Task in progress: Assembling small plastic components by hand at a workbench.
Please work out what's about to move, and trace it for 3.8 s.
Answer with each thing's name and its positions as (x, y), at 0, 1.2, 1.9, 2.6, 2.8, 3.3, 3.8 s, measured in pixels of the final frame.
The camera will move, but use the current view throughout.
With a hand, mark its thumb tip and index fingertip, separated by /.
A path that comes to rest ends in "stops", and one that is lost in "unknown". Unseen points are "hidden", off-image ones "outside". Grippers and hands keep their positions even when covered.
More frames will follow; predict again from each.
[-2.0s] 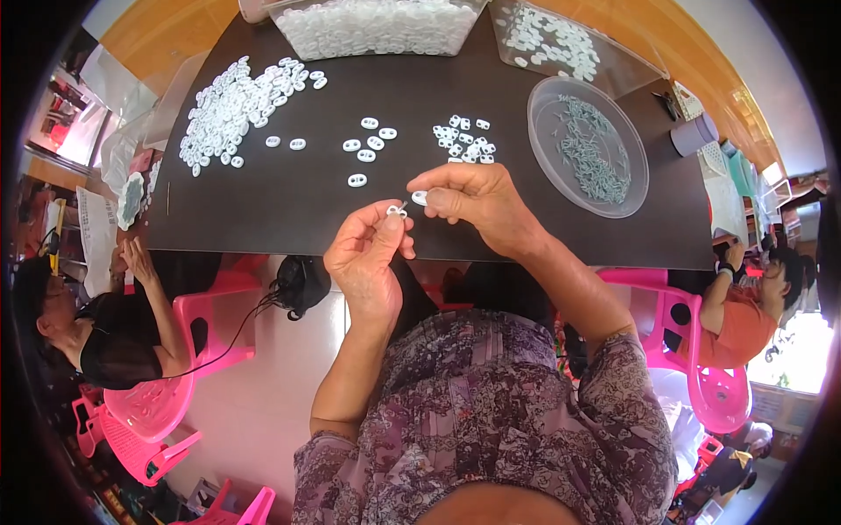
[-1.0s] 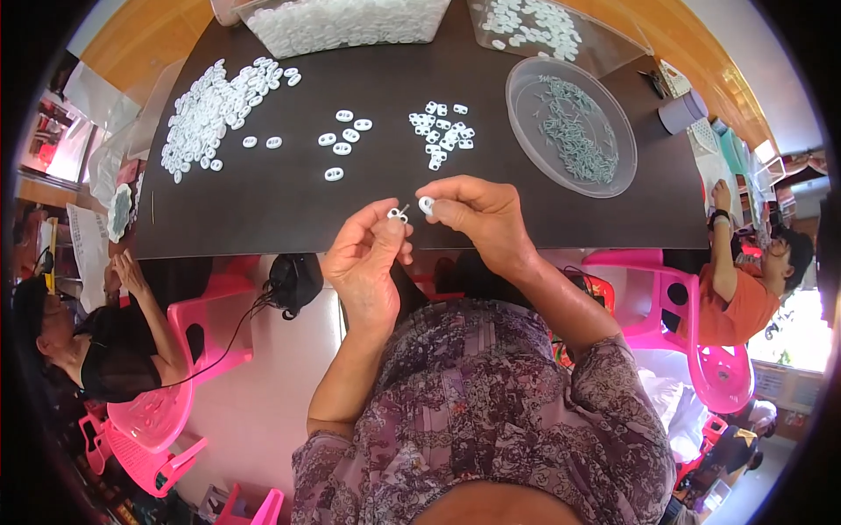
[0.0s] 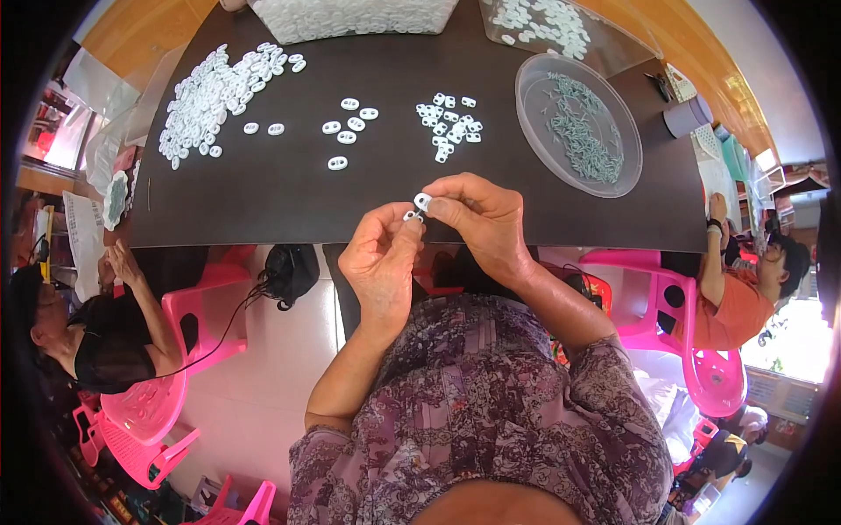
white oval two-hole plastic shell: (422, 201) (424, 210) (421, 217) (417, 226) (416, 228) (416, 234) (421, 210)
small white plastic insert: (411, 217) (421, 220) (423, 228) (420, 236) (420, 239) (417, 241) hidden
left hand: (413, 220)/(411, 208) (418, 216)/(414, 196) (417, 224)/(412, 203) (407, 234)/(407, 215) (405, 239)/(404, 219) (401, 238)/(404, 224) (390, 226)/(392, 198)
right hand: (434, 204)/(428, 194) (431, 224)/(429, 197) (425, 236)/(425, 209) (416, 247)/(425, 212) (414, 247)/(424, 218) (415, 241)/(422, 220) (426, 213)/(431, 200)

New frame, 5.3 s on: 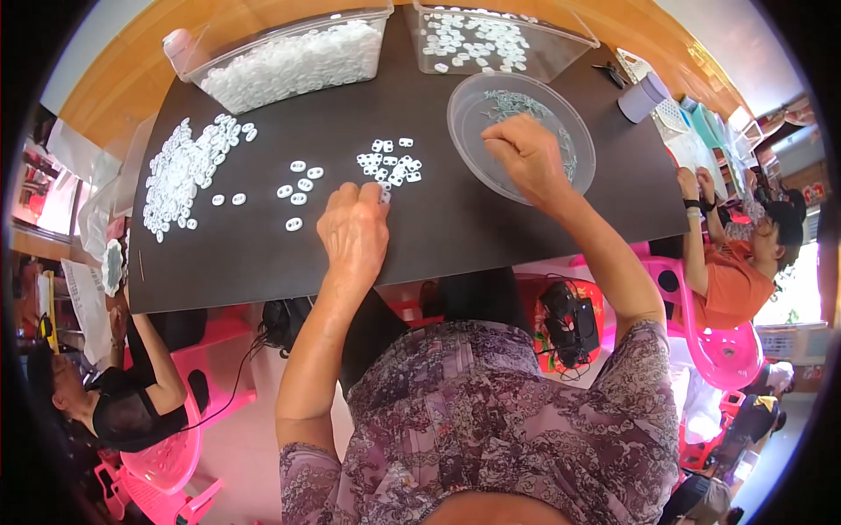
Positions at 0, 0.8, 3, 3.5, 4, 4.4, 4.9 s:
small white plastic insert: hidden hidden (380, 246) (378, 240) (362, 248) (359, 249) (358, 256)
left hand: (381, 205)/(374, 199) (347, 215)/(345, 210) (379, 243)/(379, 242) (375, 240)/(376, 234) (365, 249)/(366, 244) (362, 251)/(361, 246) (359, 259)/(357, 249)
right hand: (492, 142)/(493, 136) (404, 189)/(396, 179) (504, 156)/(500, 154) (435, 194)/(429, 186) (382, 253)/(378, 245) (379, 259)/(374, 250) (382, 253)/(378, 234)

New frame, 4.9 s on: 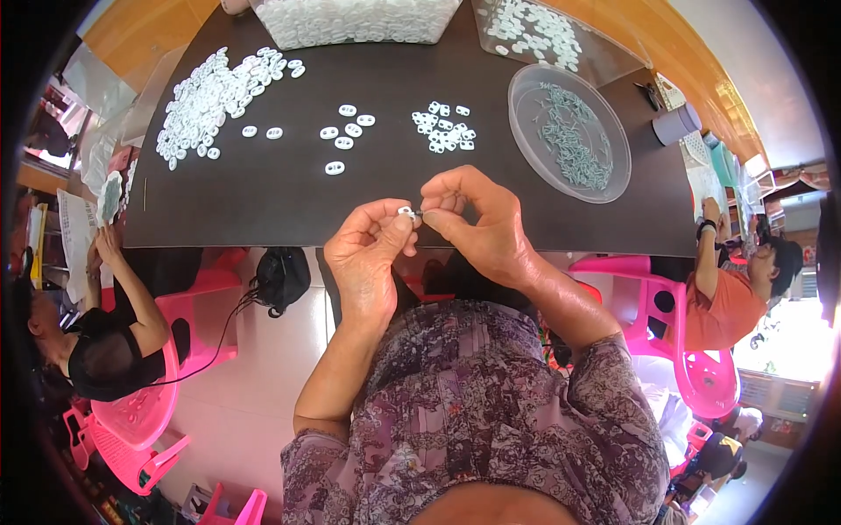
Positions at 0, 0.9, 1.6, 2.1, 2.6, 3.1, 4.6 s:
white oval two-hole plastic shell: (335, 168) (335, 168) (335, 168) (335, 168) (335, 168) (341, 175) (381, 198)
small white plastic insert: (406, 211) (407, 217) (397, 214) (386, 211) (344, 213) (329, 212) (372, 212)
tiny metal spring: (419, 213) (416, 217) (402, 209) (392, 204) (355, 211) (338, 205) (376, 206)
left hand: (407, 215)/(405, 204) (408, 221)/(406, 211) (400, 218)/(399, 210) (388, 214)/(386, 206) (346, 217)/(343, 202) (327, 214)/(325, 202) (372, 214)/(370, 201)
right hand: (432, 213)/(432, 192) (427, 217)/(425, 200) (412, 214)/(412, 197) (402, 210)/(399, 199) (368, 180)/(361, 168) (354, 174)/(353, 167) (392, 203)/(383, 190)

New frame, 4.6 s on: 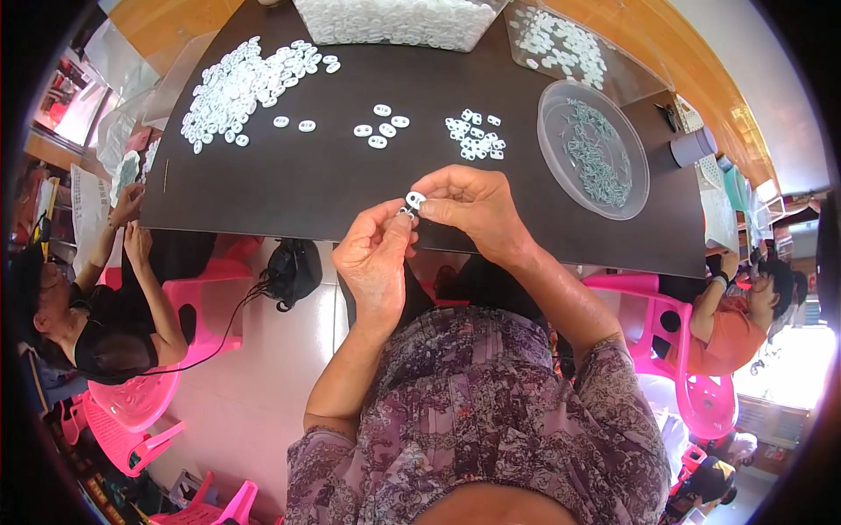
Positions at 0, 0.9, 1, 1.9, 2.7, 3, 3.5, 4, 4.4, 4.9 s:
white oval two-hole plastic shell: (415, 199) (414, 203) (417, 203) (421, 211) (415, 220) (415, 223) (415, 228) (416, 228) (419, 223) (455, 201)
small white plastic insert: (405, 213) (411, 214) (414, 214) (420, 219) (418, 229) (417, 232) hidden hidden hidden hidden
left hand: (405, 215)/(404, 202) (405, 206)/(404, 191) (405, 206)/(405, 192) (410, 219)/(408, 198) (403, 226)/(402, 210) (402, 226)/(401, 216) (399, 232)/(402, 216) (398, 235)/(406, 225) (404, 224)/(410, 219) (422, 199)/(423, 178)
right hand: (425, 206)/(417, 192) (423, 222)/(419, 201) (423, 223)/(423, 199) (426, 225)/(430, 200) (421, 233)/(423, 204) (422, 232)/(422, 207) (417, 237)/(423, 215) (419, 233)/(423, 220) (422, 224)/(425, 213) (459, 210)/(461, 193)

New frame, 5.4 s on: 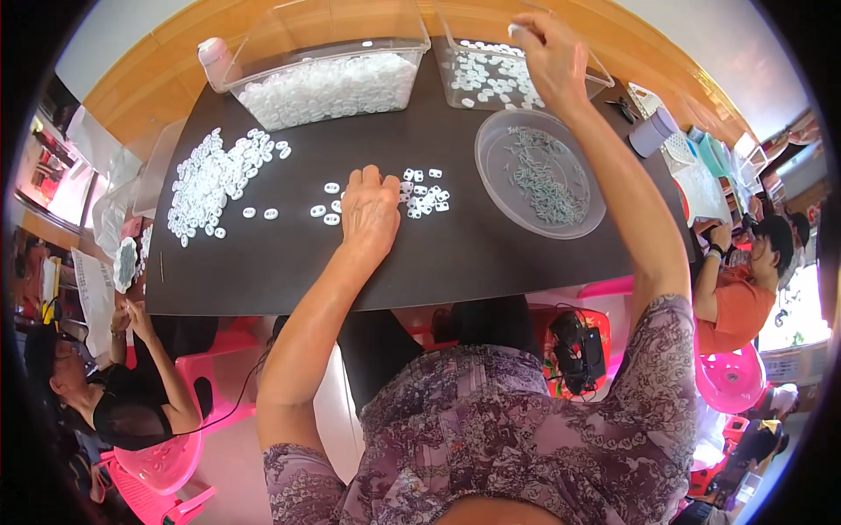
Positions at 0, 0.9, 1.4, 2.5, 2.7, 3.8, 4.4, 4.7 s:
small white plastic insert: hidden hidden hidden (397, 265) (398, 269) (379, 273) (373, 269) (358, 262)
tiny metal spring: hidden hidden hidden (414, 265) (408, 269) (385, 271) (372, 261) (366, 256)
left hand: (385, 195)/(390, 188) (394, 230)/(393, 223) (403, 248)/(400, 250) (398, 270)/(397, 257) (397, 271)/(398, 264) (379, 274)/(381, 268) (373, 271)/(375, 265) (356, 265)/(357, 257)
right hand: (520, 32)/(516, 16) (510, 165)/(506, 159) (516, 162)/(518, 161) (424, 265)/(417, 249) (419, 267)/(411, 251) (391, 272)/(387, 259) (387, 265)/(384, 263) (369, 196)/(363, 185)

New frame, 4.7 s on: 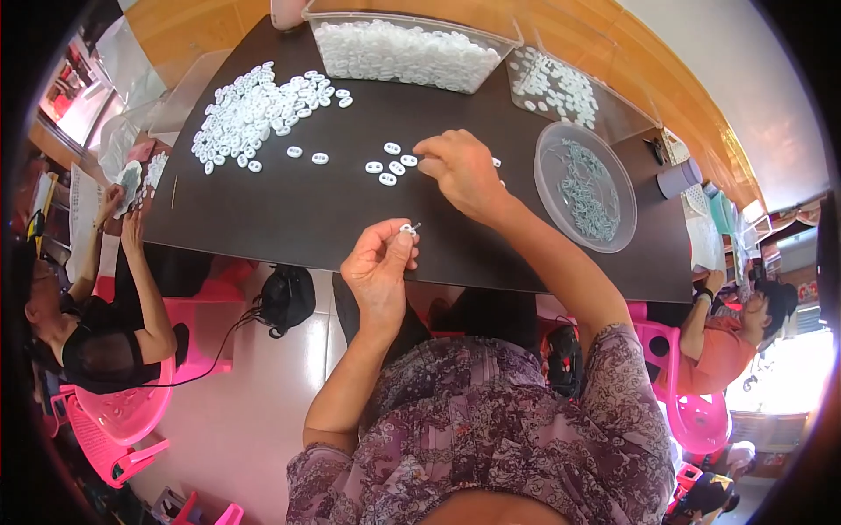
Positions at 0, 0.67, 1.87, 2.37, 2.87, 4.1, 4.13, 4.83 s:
white oval two-hole plastic shell: (409, 160) (419, 194) (441, 230) (438, 231) (430, 239) (435, 246) (435, 246) (438, 254)
small white plastic insert: (407, 230) (402, 228) (416, 239) (423, 246) (422, 247) (435, 257) (435, 257) (439, 264)
tiny metal spring: (417, 224) (411, 223) (426, 235) (431, 240) hidden hidden hidden hidden
left hand: (406, 232)/(406, 224) (400, 228)/(402, 222) (414, 240)/(414, 232) (424, 249)/(423, 238) (424, 249)/(421, 235) (427, 251)/(426, 234) (428, 252)/(426, 234) (430, 261)/(431, 243)
right hand: (426, 166)/(422, 154) (424, 196)/(434, 188) (447, 235)/(442, 224) (447, 234)/(444, 222) (441, 245)/(436, 236) (441, 260)/(442, 239) (441, 260)/(442, 239) (445, 266)/(445, 244)

